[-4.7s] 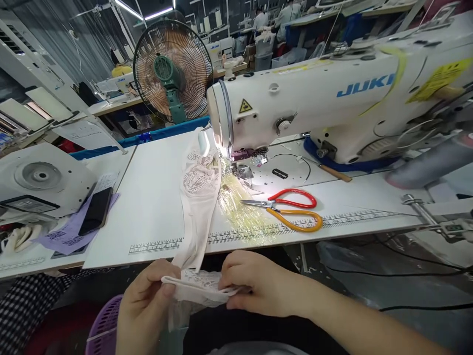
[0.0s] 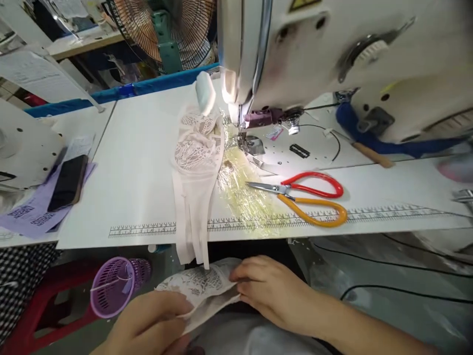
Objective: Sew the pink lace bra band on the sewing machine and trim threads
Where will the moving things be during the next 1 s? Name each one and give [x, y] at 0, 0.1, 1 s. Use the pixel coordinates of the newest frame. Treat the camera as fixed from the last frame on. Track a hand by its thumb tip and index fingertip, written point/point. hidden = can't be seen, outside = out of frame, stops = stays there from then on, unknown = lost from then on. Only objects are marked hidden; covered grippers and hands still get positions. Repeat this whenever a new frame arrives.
pink lace bra half with band: [203, 293] [200, 295] [197, 310]
right hand: [241, 293]/[237, 297] [237, 303]/[233, 302] [235, 296]/[228, 294]

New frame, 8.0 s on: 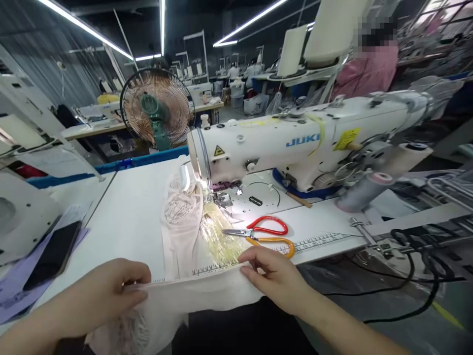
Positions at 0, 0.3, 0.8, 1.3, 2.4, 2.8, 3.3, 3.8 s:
pink lace bra half with band: [174, 308] [176, 284] [172, 283] [171, 301] [182, 271] [179, 274] [174, 277] outside
left hand: [144, 285]/[139, 295] [164, 260]/[161, 264] [162, 259]/[162, 265] [145, 286]/[143, 301] [158, 305]/[167, 298] [153, 305]/[166, 299] [139, 310]/[153, 302] outside
right hand: [243, 266]/[238, 263] [236, 245]/[233, 247] [233, 242]/[231, 243] [239, 262]/[240, 266] [244, 283]/[238, 287] [249, 286]/[242, 278] [247, 289]/[240, 292] outside/[223, 311]

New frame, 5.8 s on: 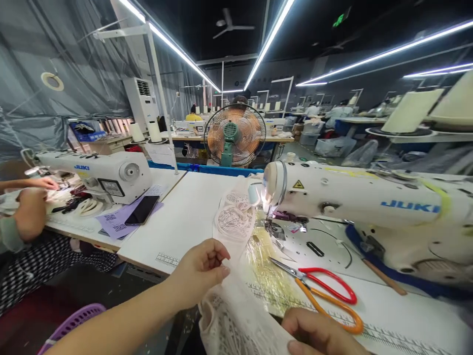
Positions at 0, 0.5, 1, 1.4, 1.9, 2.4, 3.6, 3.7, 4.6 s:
pink lace bra half with band: [236, 320] [226, 278] [210, 223] [211, 250] [219, 244] [203, 252] [284, 306] [284, 303] [296, 330]
pink lace bra piece: [234, 222] [234, 222] [234, 222] [234, 222] [234, 222] [234, 222] [224, 220] [211, 214] [185, 210]
red and orange scissors: [319, 289] [319, 289] [319, 289] [319, 289] [319, 289] [352, 307] [332, 244] stops
left hand: [233, 272]/[226, 261] [188, 221]/[181, 214] [154, 238]/[154, 238] [160, 281]/[161, 283] [213, 253]/[217, 256] [205, 232]/[204, 232] [236, 260]/[239, 247] [218, 251]/[220, 238] [245, 320]/[234, 323]

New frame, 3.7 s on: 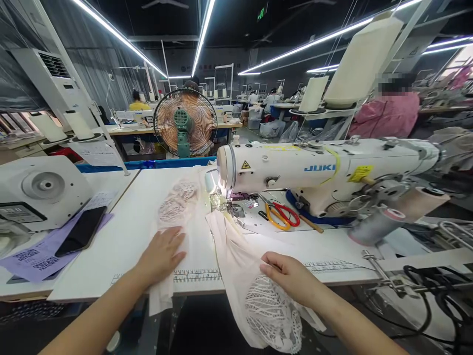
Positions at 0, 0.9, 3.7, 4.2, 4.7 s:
pink lace bra half with band: [250, 279] [259, 307] hidden [188, 283] [197, 291]
pink lace bra piece: [173, 215] [141, 220] stops
black razor blade: [264, 215] [264, 215] [262, 212] [259, 210] [227, 225]
left hand: [184, 252]/[186, 238] [211, 327]/[202, 333] unknown
right hand: [261, 266]/[271, 277] [298, 354]/outside [269, 216]/[269, 213] [265, 218]/[267, 219] unknown

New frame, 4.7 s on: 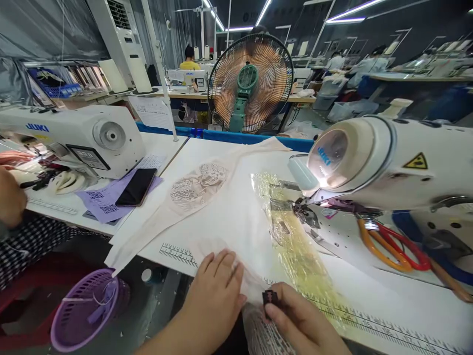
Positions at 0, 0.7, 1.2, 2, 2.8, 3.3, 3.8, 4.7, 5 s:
pink lace bra half with band: [250, 296] [237, 286] [234, 286] [235, 285] [242, 287] [238, 291] [257, 303] [246, 298] [248, 296]
black razor blade: [304, 232] [227, 242] [223, 240] [230, 245] [257, 332] [293, 302] [324, 276] [233, 248] [239, 249]
left hand: [246, 291]/[243, 266] [236, 295]/[231, 256] [236, 293]/[229, 255] [236, 294]/[230, 254] [232, 296]/[235, 260] [224, 316]/[232, 258] [247, 327]/[241, 256] [224, 335]/[246, 265] [223, 336]/[247, 264]

